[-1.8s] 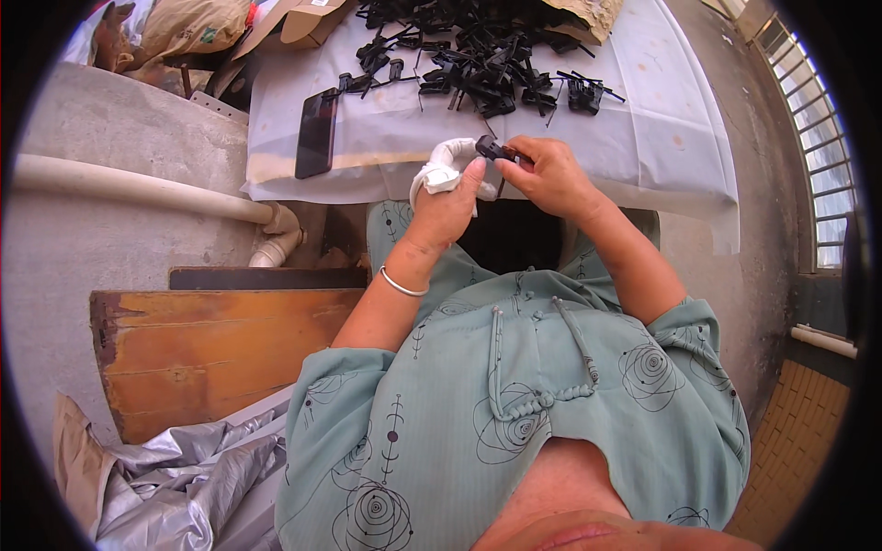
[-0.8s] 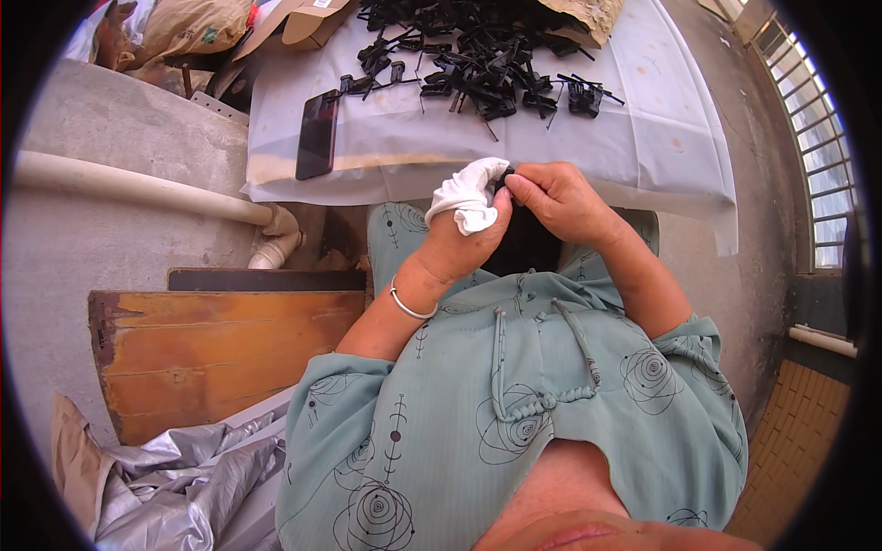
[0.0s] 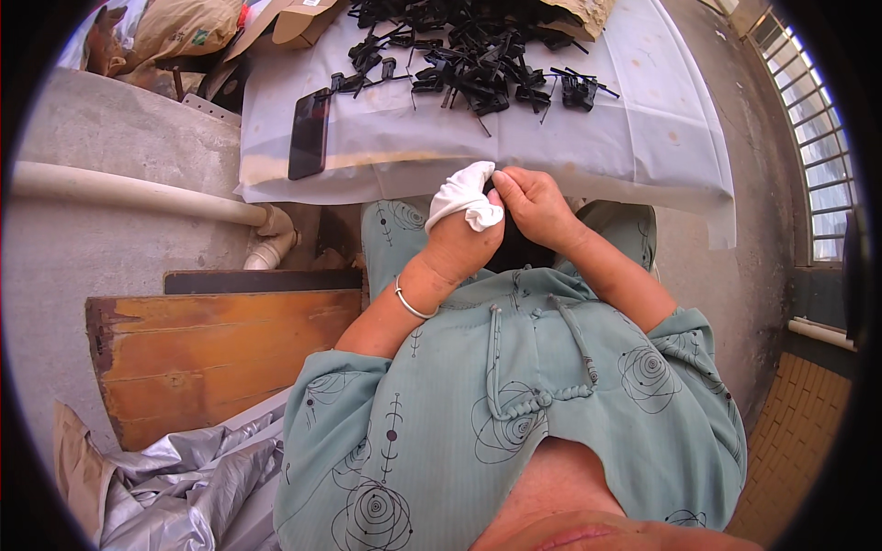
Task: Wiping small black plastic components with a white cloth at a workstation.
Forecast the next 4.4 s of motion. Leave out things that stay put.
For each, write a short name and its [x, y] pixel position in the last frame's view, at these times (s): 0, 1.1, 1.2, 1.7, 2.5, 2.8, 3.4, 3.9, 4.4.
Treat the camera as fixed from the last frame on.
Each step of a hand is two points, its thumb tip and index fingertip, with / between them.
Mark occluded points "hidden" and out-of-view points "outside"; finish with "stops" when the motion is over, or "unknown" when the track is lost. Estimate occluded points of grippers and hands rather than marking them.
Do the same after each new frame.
black plastic component: [491, 186] [494, 193] [496, 190] [487, 207] hidden hidden hidden hidden hidden
black plastic component: hidden hidden hidden hidden hidden [489, 229] [507, 207] [520, 210] [494, 210]
left hand: [496, 193]/[492, 169] [493, 205]/[501, 180] [501, 208]/[509, 180] [493, 222]/[497, 198] [461, 249]/[461, 236] [494, 238]/[481, 214] [512, 233]/[510, 194] [519, 245]/[522, 192] [497, 223]/[500, 183]
right hand: [493, 177]/[496, 197] [504, 202]/[514, 196] [502, 197]/[516, 193] [493, 214]/[505, 228] [515, 227]/[520, 230] [496, 233]/[505, 251] [507, 222]/[541, 217] [502, 218]/[535, 209] [500, 217]/[506, 230]

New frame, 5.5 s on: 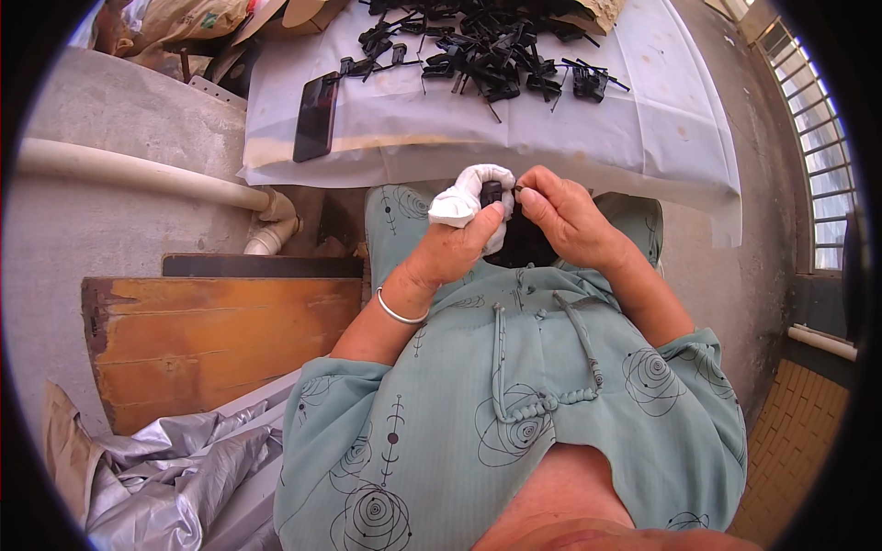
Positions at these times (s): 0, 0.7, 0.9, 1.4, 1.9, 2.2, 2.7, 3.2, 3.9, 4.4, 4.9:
black plastic component: [502, 91] [502, 91] [501, 90] [500, 153] [526, 155] [509, 168] [500, 174] [498, 167] [506, 175] hidden hidden
black plastic component: [597, 84] [597, 84] [597, 84] [597, 84] [597, 84] [597, 84] [597, 84] [597, 84] [597, 84] [589, 89] [572, 123]
left hand: [500, 211]/[509, 184] [495, 194]/[492, 164] [478, 161]/[486, 153] [489, 140]/[499, 141] [509, 175]/[511, 152] [514, 186]/[510, 157] [504, 185]/[502, 155] [499, 178]/[504, 150] [506, 194]/[512, 168] [522, 201]/[525, 172] [531, 162]/[537, 143]
right hand: [519, 193]/[528, 194] [501, 160]/[514, 165] [502, 123]/[517, 123] [511, 183]/[525, 168] [510, 168]/[531, 167] [518, 169]/[532, 183] [507, 173]/[511, 191] [520, 184]/[522, 179] [513, 187]/[515, 198] [581, 99]/[601, 98] [598, 126]/[606, 126]

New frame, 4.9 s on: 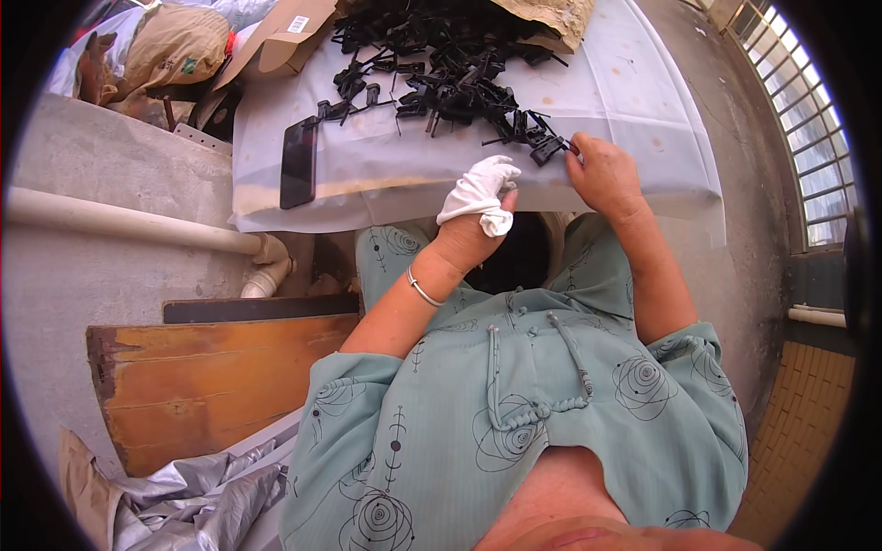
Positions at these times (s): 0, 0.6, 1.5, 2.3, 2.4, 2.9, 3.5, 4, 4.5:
black plastic component: [547, 149] [527, 142] [497, 197] [496, 206] [490, 204] [494, 203] [473, 195] [475, 203] hidden
black plastic component: hidden [518, 157] [518, 157] [518, 157] [518, 157] [518, 157] [516, 152] [516, 154] [513, 195]
left hand: [509, 192]/[514, 174] [518, 140]/[502, 122] [501, 210]/[497, 180] [501, 218]/[509, 193] [499, 216]/[506, 193] [500, 215]/[495, 185] [479, 201]/[476, 179] [477, 203]/[472, 175] [508, 212]/[510, 188]
right hand: [573, 147]/[581, 146] [532, 158]/[544, 163] [502, 201]/[514, 214] [508, 216]/[513, 201] [508, 212]/[516, 205] [516, 197]/[525, 208] [550, 165]/[551, 154] [539, 178]/[544, 173] [510, 195]/[525, 191]

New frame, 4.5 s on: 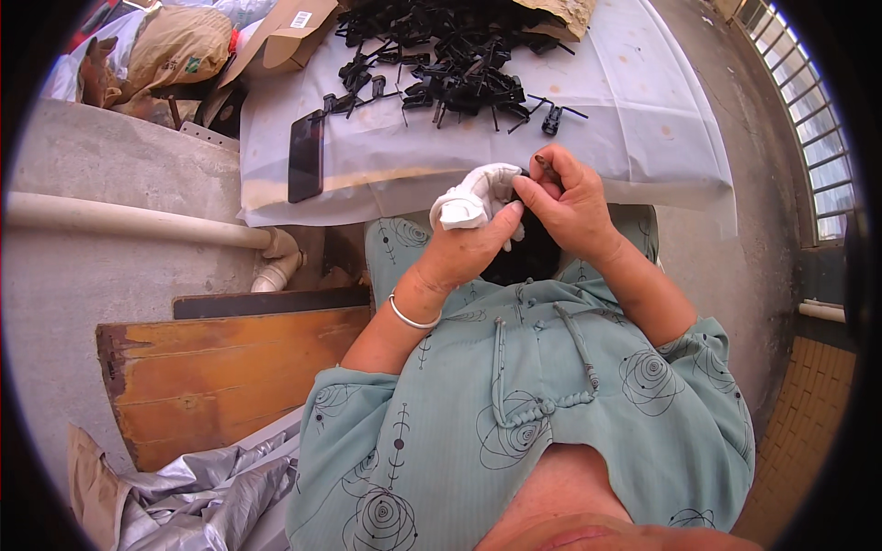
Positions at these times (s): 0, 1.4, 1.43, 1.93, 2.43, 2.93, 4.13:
black plastic component: [521, 185] [497, 193] [496, 194] [476, 180] [489, 195] hidden hidden
black plastic component: [551, 120] [551, 120] [551, 120] [551, 120] [551, 120] [553, 123] [523, 193]
left hand: [516, 202]/[518, 178] [505, 207]/[500, 184] [502, 207]/[498, 183] [487, 189]/[487, 165] [498, 209]/[503, 187] [504, 211]/[496, 177] [513, 212]/[521, 186]
right hand: [518, 185]/[533, 181] [506, 194]/[518, 212] [506, 194]/[517, 212] [522, 206]/[523, 199] [510, 204]/[521, 211] [547, 136]/[553, 116] [515, 193]/[526, 180]

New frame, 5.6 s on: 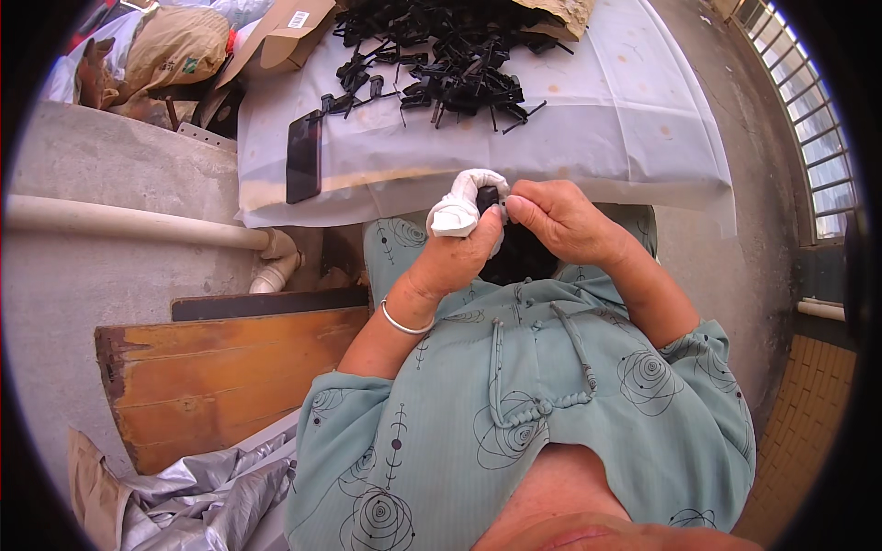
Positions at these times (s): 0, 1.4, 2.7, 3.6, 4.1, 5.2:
black plastic component: [513, 112] [508, 171] [485, 186] hidden hidden hidden
black plastic component: hidden [505, 96] [505, 96] [516, 154] [493, 175] [491, 192]
left hand: [498, 209]/[500, 185] [510, 191]/[509, 166] [494, 197]/[496, 173] [493, 176]/[500, 145] [499, 194]/[498, 168] [499, 205]/[493, 177]
right hand: [509, 201]/[521, 213] [518, 169]/[528, 180] [509, 191]/[517, 197] [535, 164]/[533, 143] [510, 217]/[506, 184] [501, 188]/[505, 210]

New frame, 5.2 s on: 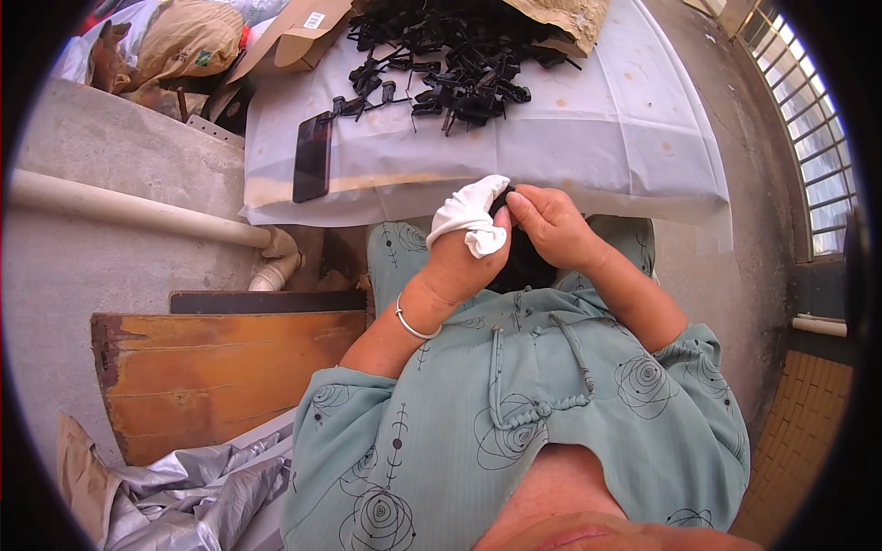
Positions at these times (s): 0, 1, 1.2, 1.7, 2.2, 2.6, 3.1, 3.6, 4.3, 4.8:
black plastic component: [514, 92] [514, 92] [514, 92] [514, 92] [516, 92] [526, 177] [510, 191] [498, 195] stops
left hand: [506, 214]/[501, 187] [500, 214]/[508, 191] [495, 215]/[501, 194] [497, 213]/[501, 188] [503, 207]/[507, 192] [507, 187]/[518, 158] [505, 200]/[508, 181] [502, 204]/[498, 174] [494, 212]/[502, 183] [496, 213]/[498, 190]
right hand: [508, 198]/[510, 219] [509, 213]/[512, 203] [508, 208]/[514, 212] [502, 204]/[509, 217] [519, 107]/[524, 84] [543, 187]/[541, 164] [508, 193]/[519, 190] [504, 193]/[507, 212] [514, 211]/[514, 200] [502, 203]/[512, 216]

